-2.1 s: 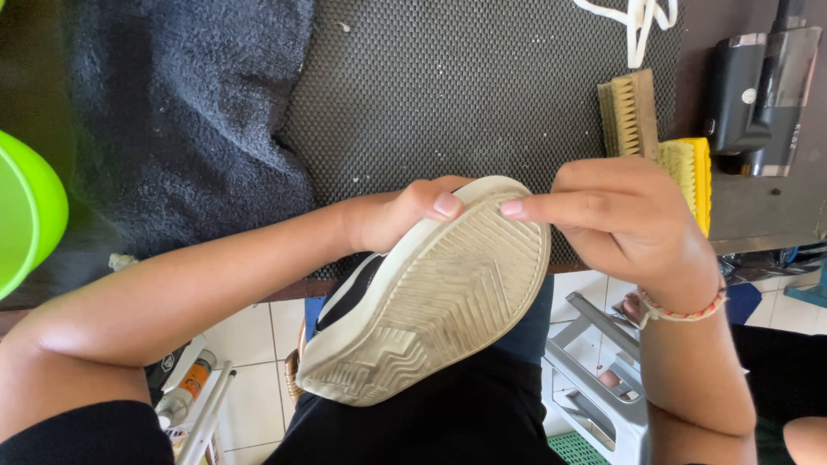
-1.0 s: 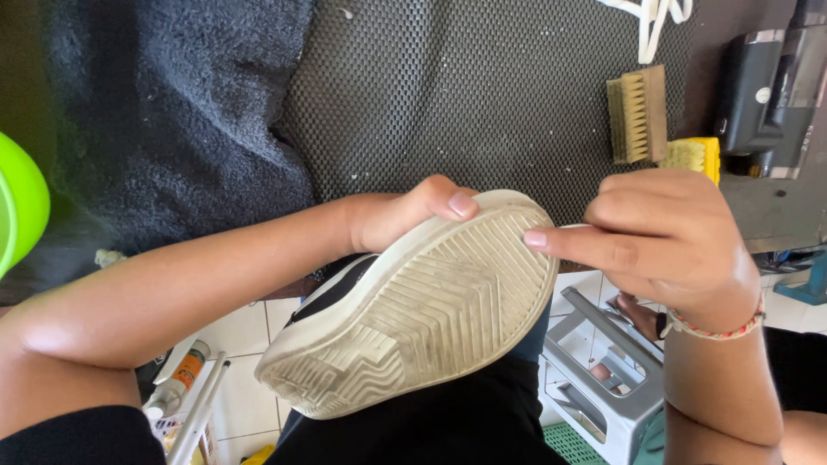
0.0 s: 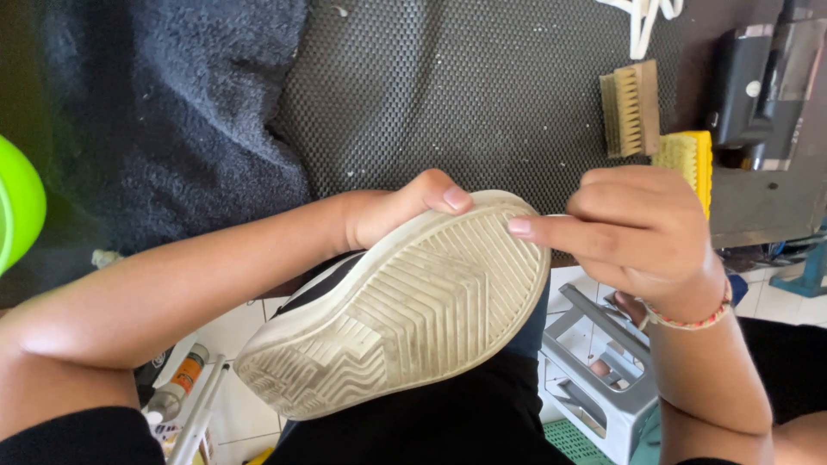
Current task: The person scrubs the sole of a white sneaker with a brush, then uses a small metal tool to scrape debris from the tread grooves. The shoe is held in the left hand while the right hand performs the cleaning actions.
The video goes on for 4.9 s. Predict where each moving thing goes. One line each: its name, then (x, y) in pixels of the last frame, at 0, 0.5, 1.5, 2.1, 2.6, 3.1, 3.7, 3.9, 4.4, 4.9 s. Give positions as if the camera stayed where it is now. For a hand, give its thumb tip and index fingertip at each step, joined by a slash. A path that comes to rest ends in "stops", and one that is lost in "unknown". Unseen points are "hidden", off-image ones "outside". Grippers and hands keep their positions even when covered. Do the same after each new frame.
small metal scraping tool: (525, 226) (536, 248) (529, 241) (533, 246) (520, 228) (517, 223) (546, 260) (556, 252) (534, 248) (538, 251)
left hand: (464, 197)/(507, 255) (465, 197)/(507, 261) (468, 196)/(505, 257) (466, 198)/(518, 244) (470, 194)/(513, 249) (469, 195)/(514, 245) (470, 203)/(524, 250) (467, 201)/(521, 245) stops
right hand: (565, 216)/(519, 224) (574, 240)/(529, 245) (558, 253)/(525, 239) (541, 263)/(543, 239) (556, 262)/(518, 230) (562, 259)/(518, 228) (583, 295)/(547, 263) (592, 281)/(558, 256) (565, 274)/(535, 249) (566, 279)/(537, 252)

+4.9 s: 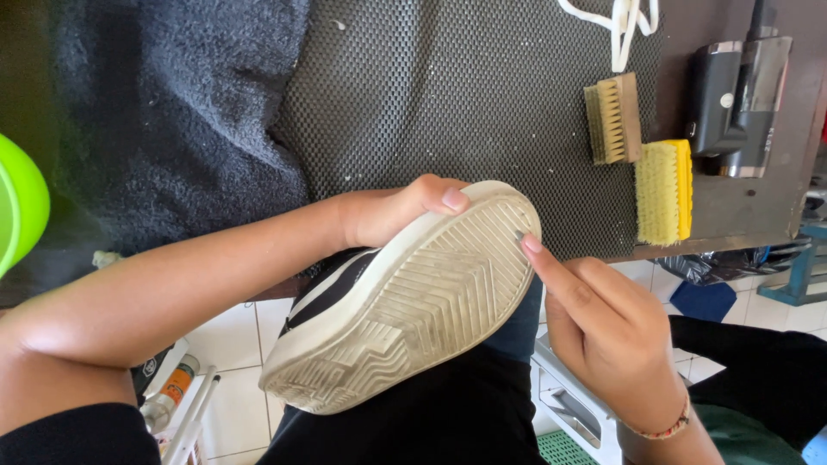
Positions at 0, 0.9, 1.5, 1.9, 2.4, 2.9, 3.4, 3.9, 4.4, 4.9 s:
black and white sneaker: (403, 298) (402, 300) (400, 299) (396, 300) (391, 302) (386, 306) stops
small metal scraping tool: (531, 245) (519, 235) (506, 227) (503, 226) (511, 232) (521, 223) (517, 233) (510, 228) (501, 215) (512, 231)
left hand: (471, 200)/(511, 245) (470, 196)/(514, 237) (468, 199)/(509, 239) (463, 199)/(512, 238) (461, 197)/(508, 246) (460, 195)/(494, 254) stops
right hand: (558, 272)/(530, 245) (563, 263)/(515, 234) (567, 252)/(503, 229) (571, 248)/(504, 228) (562, 249)/(511, 231) (545, 218)/(513, 211) (532, 221)/(525, 207) (533, 225)/(510, 225) (513, 219)/(507, 212) (521, 228)/(513, 222)

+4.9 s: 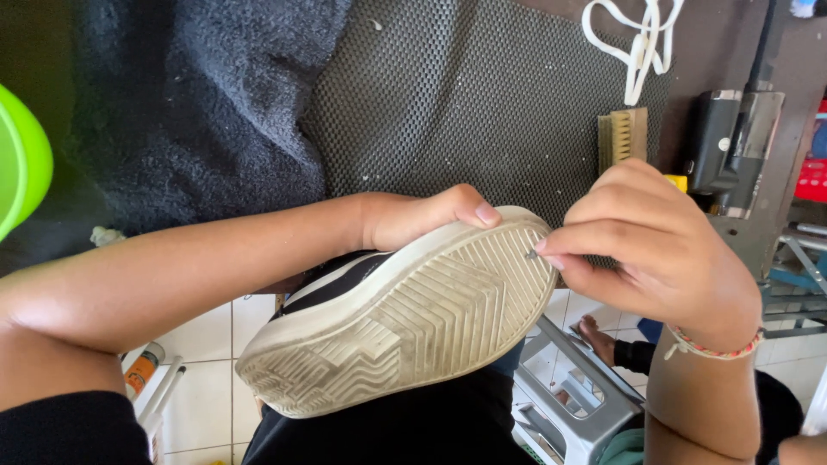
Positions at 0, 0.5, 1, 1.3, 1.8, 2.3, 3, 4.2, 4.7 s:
small metal scraping tool: (544, 252) (536, 228) (556, 265) (562, 274) (558, 273) (546, 269) (536, 251) (547, 271) (558, 294)
right hand: (553, 249)/(545, 243) (546, 231)/(539, 227) (566, 264)/(557, 259) (570, 278)/(563, 274) (565, 273)/(564, 275) (555, 272)/(553, 269) (544, 250)/(538, 248) (561, 281)/(552, 273) (571, 299)/(559, 293)

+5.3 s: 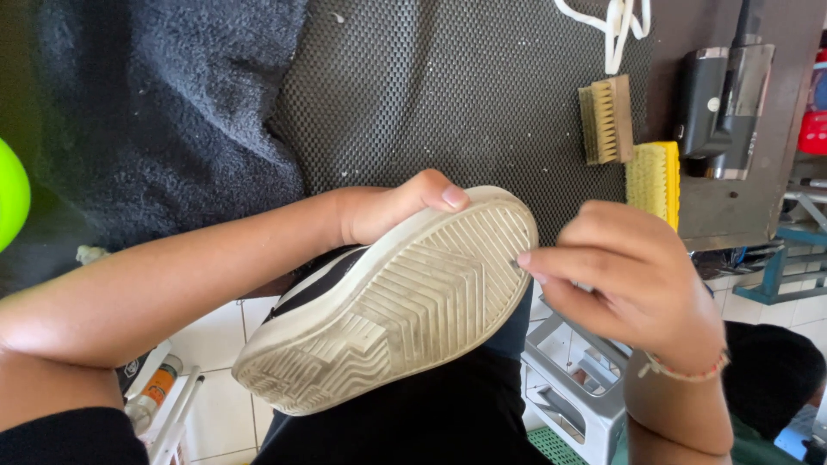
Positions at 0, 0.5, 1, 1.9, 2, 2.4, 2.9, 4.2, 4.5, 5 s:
black and white sneaker: (389, 301) (386, 303) (386, 304) (382, 305) (383, 305) (391, 301) (415, 280) (433, 279) stops
small metal scraping tool: (527, 264) (519, 263) (517, 264) (500, 232) (501, 232) (530, 264) (552, 244) (532, 238) stops
left hand: (462, 194)/(494, 257) (465, 193)/(493, 259) (464, 195)/(493, 262) (464, 197)/(499, 259) (464, 196)/(498, 260) (462, 189)/(491, 250) (438, 146)/(497, 176) (445, 175)/(508, 181) (441, 178)/(496, 190) (442, 178)/(497, 191)
right hand: (535, 270)/(529, 267) (527, 263)/(520, 259) (522, 261)/(516, 260) (502, 226)/(512, 233) (502, 225)/(508, 230) (533, 267)/(537, 271) (576, 256)/(554, 245) (550, 249)/(545, 243) (555, 247)/(545, 239) (546, 252)/(538, 238)

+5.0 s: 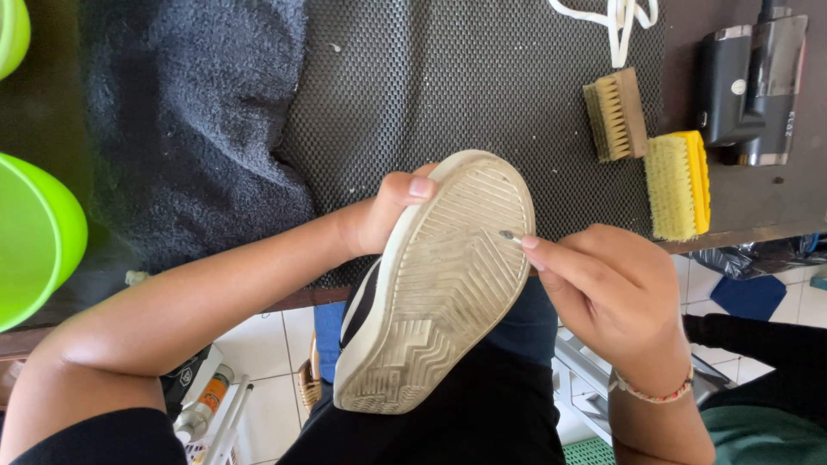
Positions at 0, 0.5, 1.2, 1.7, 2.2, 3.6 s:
black and white sneaker: (433, 284) (434, 285) (427, 287) (428, 287) (428, 286) (372, 312)
small metal scraping tool: (521, 240) (507, 234) (478, 221) (493, 232) (488, 229) (458, 243)
left hand: (435, 188)/(496, 196) (438, 190)/(506, 198) (440, 184)/(506, 200) (437, 187)/(506, 212) (440, 183)/(506, 199) (449, 189)/(485, 251)
right hand: (537, 254)/(526, 242) (529, 246)/(510, 236) (500, 234)/(485, 223) (506, 240)/(498, 231) (506, 233)/(494, 225) (472, 243)/(452, 241)

